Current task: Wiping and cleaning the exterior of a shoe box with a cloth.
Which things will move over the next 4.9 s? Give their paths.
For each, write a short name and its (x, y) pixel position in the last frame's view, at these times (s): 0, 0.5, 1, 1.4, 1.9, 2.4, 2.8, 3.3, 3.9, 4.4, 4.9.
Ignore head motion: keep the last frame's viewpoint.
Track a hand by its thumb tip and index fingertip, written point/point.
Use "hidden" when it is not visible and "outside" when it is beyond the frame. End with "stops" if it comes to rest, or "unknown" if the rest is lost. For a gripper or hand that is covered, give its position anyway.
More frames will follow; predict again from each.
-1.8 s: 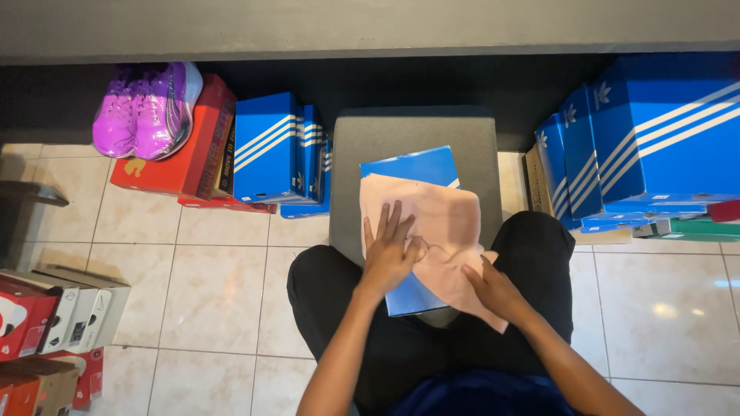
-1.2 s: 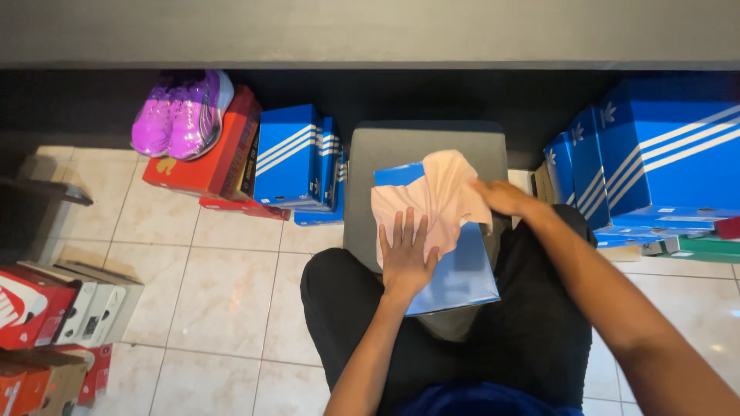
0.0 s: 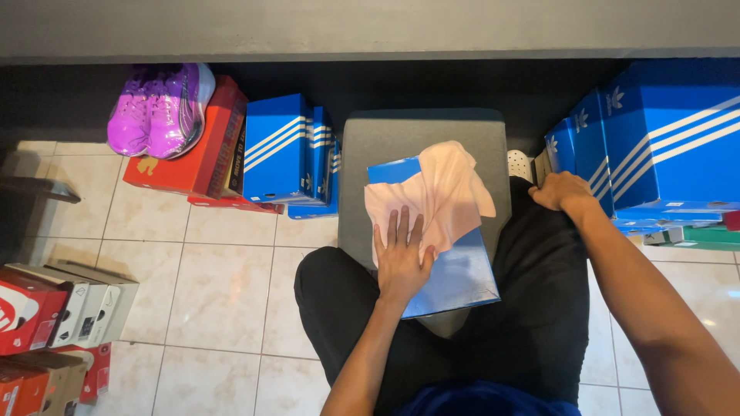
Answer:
pink cleaning cloth: (431, 200) (430, 191) (431, 187) (440, 234) (430, 187) (431, 219) (426, 198) (436, 226) (429, 203) stops
left hand: (432, 246)/(420, 217) (422, 225)/(411, 198) (412, 227)/(395, 197) (424, 295)/(406, 257) (410, 215)/(379, 182) (418, 258)/(384, 227) (394, 195)/(375, 180) (413, 239)/(381, 207) (400, 201)/(379, 171) (401, 203)/(380, 175) (470, 266)/(469, 227)

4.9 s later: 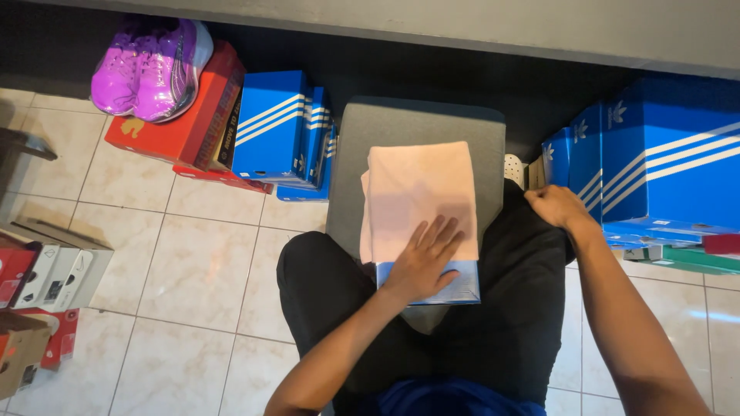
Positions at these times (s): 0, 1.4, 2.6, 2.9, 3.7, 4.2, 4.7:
pink cleaning cloth: (420, 202) (420, 220) (423, 201) (423, 170) (420, 246) (413, 233) (401, 170)
left hand: (460, 272)/(464, 233) (461, 292)/(466, 253) (480, 244)/(495, 222) (442, 192)/(453, 161) (447, 302)/(461, 269) (342, 219)/(336, 204) (410, 301)/(399, 255)
right hand: (521, 194)/(528, 203) (531, 188)/(541, 200) (521, 191)/(529, 199) (527, 193)/(533, 196) (498, 216)/(500, 200) (387, 268)/(375, 233) (407, 163)/(418, 151)

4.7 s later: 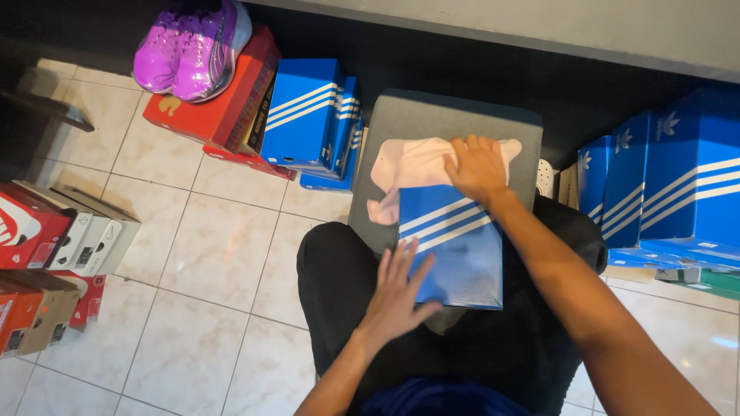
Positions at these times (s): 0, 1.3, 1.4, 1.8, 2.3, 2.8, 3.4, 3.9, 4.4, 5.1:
pink cleaning cloth: (434, 165) (500, 159) (498, 160) (477, 165) (475, 175) (514, 164) (485, 169) (502, 170) (514, 177) (429, 204)
blue Adidas shoe box: (451, 231) (456, 208) (456, 208) (456, 213) (463, 224) (463, 224) (470, 226) (467, 223) (469, 225) (459, 213)
left hand: (438, 300)/(431, 252) (382, 202)/(362, 181) (382, 202)/(362, 181) (383, 204)/(365, 180) (388, 207)/(360, 182) (388, 210)/(369, 189) (385, 210)/(382, 191) (386, 211)/(381, 190) (372, 208)/(384, 194) (325, 200)/(332, 181)
right hand: (442, 159)/(452, 148) (494, 128)/(500, 141) (485, 130)/(492, 142) (444, 145)/(461, 162) (370, 179)/(378, 187) (485, 157)/(496, 174) (397, 163)/(413, 179) (459, 167)/(469, 182) (447, 162)/(464, 179) (369, 276)/(369, 272)

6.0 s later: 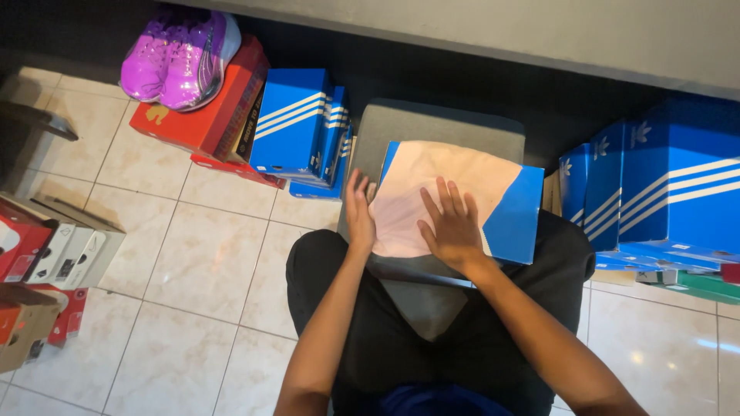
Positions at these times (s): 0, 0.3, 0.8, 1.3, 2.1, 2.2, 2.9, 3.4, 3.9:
pink cleaning cloth: (439, 194) (438, 193) (444, 197) (445, 191) (428, 205) (424, 209) (464, 228) (474, 219) (476, 242)
blue Adidas shoe box: (457, 208) (457, 208) (457, 208) (461, 202) (461, 203) (460, 204) (447, 201) (433, 209) (432, 208)
left hand: (358, 192)/(354, 171) (374, 240)/(384, 233) (376, 232)/(365, 213) (392, 169)/(387, 148) (372, 204)/(370, 204) (359, 197)/(352, 179) (400, 184)/(384, 187) (406, 233)/(392, 236) (407, 195)/(385, 167)
right hand: (419, 222)/(423, 189) (421, 221)/(426, 189) (440, 206)/(449, 179) (435, 212)/(444, 177) (414, 234)/(418, 196) (411, 245)/(405, 211) (475, 221)/(509, 201) (461, 148)/(476, 146) (466, 187)/(479, 189)

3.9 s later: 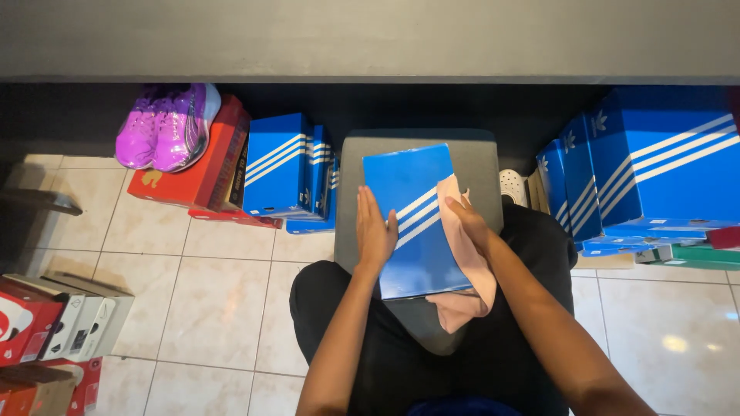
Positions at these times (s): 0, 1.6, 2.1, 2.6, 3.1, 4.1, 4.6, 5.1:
pink cleaning cloth: (466, 248) (441, 220) (458, 263) (616, 267) (476, 290) (379, 252) (509, 252) (444, 209)
blue Adidas shoe box: (419, 222) (410, 235) (417, 220) (440, 245) (431, 252) (434, 199) stops
left hand: (393, 212)/(369, 189) (373, 241)/(372, 222) (377, 203)/(373, 199) (455, 343)/(453, 315) (376, 291)/(364, 274) (361, 230)/(357, 218) (358, 232)/(363, 215) (357, 251)/(355, 231)
right hand: (447, 198)/(462, 199) (400, 191)/(398, 165) (487, 187)/(489, 191) (619, 220)/(602, 215) (484, 294)/(483, 285) (382, 270)/(377, 259) (512, 218)/(514, 214) (455, 234)/(436, 202)

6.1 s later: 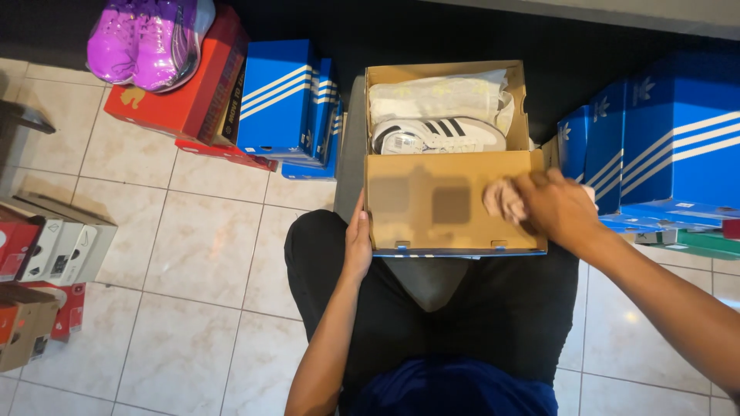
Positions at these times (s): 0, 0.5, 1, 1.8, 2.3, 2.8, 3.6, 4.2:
pink cleaning cloth: (511, 200) (389, 163) (396, 242) (473, 166) (373, 208) (492, 202) (449, 226) (418, 206)
right hand: (525, 217)/(520, 190) (388, 189)/(382, 159) (399, 263)/(395, 234) (471, 176)/(478, 158) (382, 236)/(373, 220) (506, 213)/(503, 205) (438, 202)/(423, 190) (376, 230)/(371, 224)

